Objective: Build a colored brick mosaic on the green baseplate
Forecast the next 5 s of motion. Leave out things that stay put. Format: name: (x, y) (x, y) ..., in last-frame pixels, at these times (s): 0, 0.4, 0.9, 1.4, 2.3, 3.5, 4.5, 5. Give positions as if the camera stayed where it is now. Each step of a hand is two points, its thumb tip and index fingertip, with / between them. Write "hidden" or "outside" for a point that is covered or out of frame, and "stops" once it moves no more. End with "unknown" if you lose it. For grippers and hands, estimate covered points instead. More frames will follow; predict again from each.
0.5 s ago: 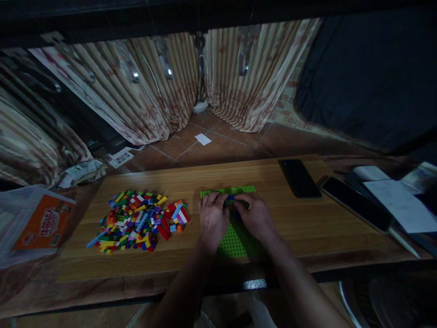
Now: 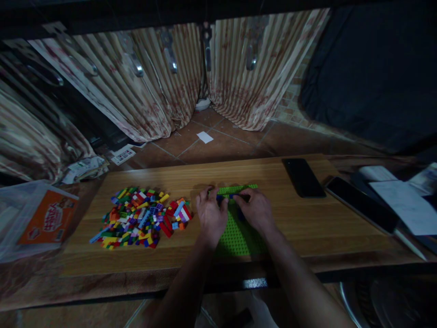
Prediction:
dark green brick: hidden hidden hidden hidden hidden hidden (110, 215) (235, 199)
left hand: (224, 200)/(219, 188) (225, 200)/(220, 190) (225, 200)/(220, 192) (184, 189)/(184, 182) (82, 205)/(86, 204) (0, 249)/(13, 243) (28, 232)/(28, 231) (161, 198)/(164, 197)
right hand: (236, 196)/(239, 196) (235, 198)/(240, 197) (235, 198)/(239, 195) (248, 187)/(246, 188) (186, 224)/(182, 221) (123, 224)/(121, 223) (117, 217)/(112, 212) (234, 204)/(235, 195)

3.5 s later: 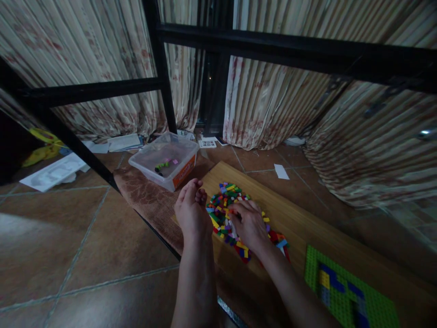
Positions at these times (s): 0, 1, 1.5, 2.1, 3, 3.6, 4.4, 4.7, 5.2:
dark green brick: hidden (250, 207) (388, 301) (363, 301) (363, 301) hidden hidden hidden hidden
left hand: (198, 183)/(196, 181) (210, 182)/(210, 181) (321, 237)/(311, 233) (349, 302)/(349, 299) (353, 309)/(350, 301) (349, 305)/(346, 308) (345, 292)/(349, 293) (357, 306)/(354, 305) (356, 313)/(352, 306)
right hand: (232, 213)/(228, 209) (255, 214)/(250, 204) (388, 309)/(376, 291) (371, 310)/(360, 296) (381, 305)/(369, 299) (354, 294)/(360, 303) (365, 304)/(362, 305) (355, 305)/(362, 309) (350, 305)/(354, 309)

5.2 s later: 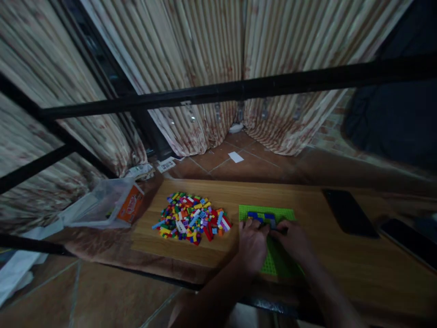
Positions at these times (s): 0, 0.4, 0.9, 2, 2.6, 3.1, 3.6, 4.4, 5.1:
left hand: (268, 233)/(270, 230) (239, 215)/(241, 210) (179, 218)/(183, 211) (258, 228)/(262, 220) (259, 227)/(262, 219) (258, 225)/(262, 226) (260, 228)/(262, 232) (244, 215)/(249, 214) (220, 218)/(219, 216)
right hand: (272, 230)/(276, 230) (273, 224)/(279, 229) (273, 220)/(277, 224) (281, 214)/(279, 217) (278, 216)/(277, 220) (266, 221)/(271, 224) (265, 221)/(271, 225) (266, 223)/(271, 225) (266, 225)/(272, 230)

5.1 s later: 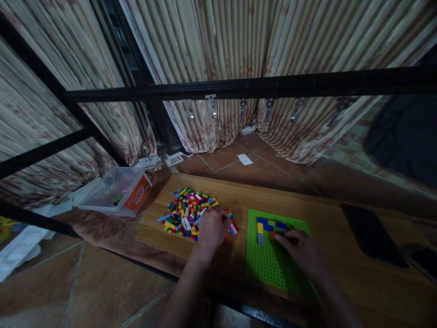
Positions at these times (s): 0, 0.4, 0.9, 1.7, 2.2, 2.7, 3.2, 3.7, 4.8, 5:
left hand: (228, 221)/(227, 218) (226, 219)/(229, 221) (265, 240)/(269, 241) (272, 243)/(273, 245) (272, 241)/(272, 245) (272, 241)/(272, 247) (231, 215)/(235, 213) (196, 222)/(197, 219) (271, 239)/(273, 245) (262, 232)/(266, 237)
right hand: (278, 235)/(283, 241) (295, 227)/(294, 232) (286, 235)/(281, 230) (284, 247)/(283, 244) (283, 241)/(285, 244) (282, 241)/(286, 245) (289, 233)/(288, 239) (286, 233)/(287, 238) (282, 246)/(277, 245) (282, 246)/(279, 246)

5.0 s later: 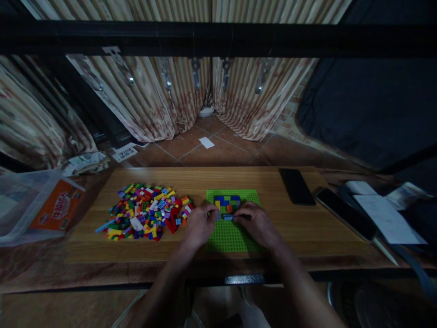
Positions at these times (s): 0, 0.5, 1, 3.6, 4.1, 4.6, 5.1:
left hand: (216, 211)/(221, 214) (220, 217)/(223, 215) (221, 215)/(225, 215) (226, 222)/(230, 223) (156, 201)/(164, 197) (109, 201)/(109, 197) (122, 200)/(123, 195)
right hand: (235, 218)/(232, 219) (235, 218)/(234, 218) (243, 211)/(244, 213) unknown

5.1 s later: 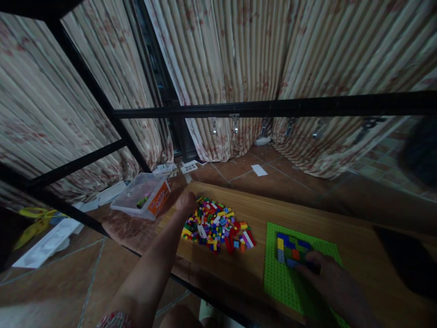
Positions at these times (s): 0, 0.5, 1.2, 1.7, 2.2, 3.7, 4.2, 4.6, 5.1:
small lavender brick: (193, 200) (195, 198) (291, 247) (291, 249) (303, 247) (286, 250) (287, 250) hidden hidden
left hand: (195, 205)/(195, 201) (200, 203)/(199, 199) (290, 246)/(287, 240) (292, 251)/(286, 248) (267, 234)/(268, 236) (275, 252)/(280, 246) (276, 255)/(286, 250) (276, 256)/(286, 250) (275, 252)/(280, 245)
right hand: (298, 262)/(303, 263) (300, 264)/(302, 264) (293, 252)/(290, 243) (290, 255)/(287, 250) (306, 250)/(301, 245) (291, 254)/(287, 252) (299, 248)/(298, 248) (292, 247)/(304, 239) (291, 246)/(300, 238)

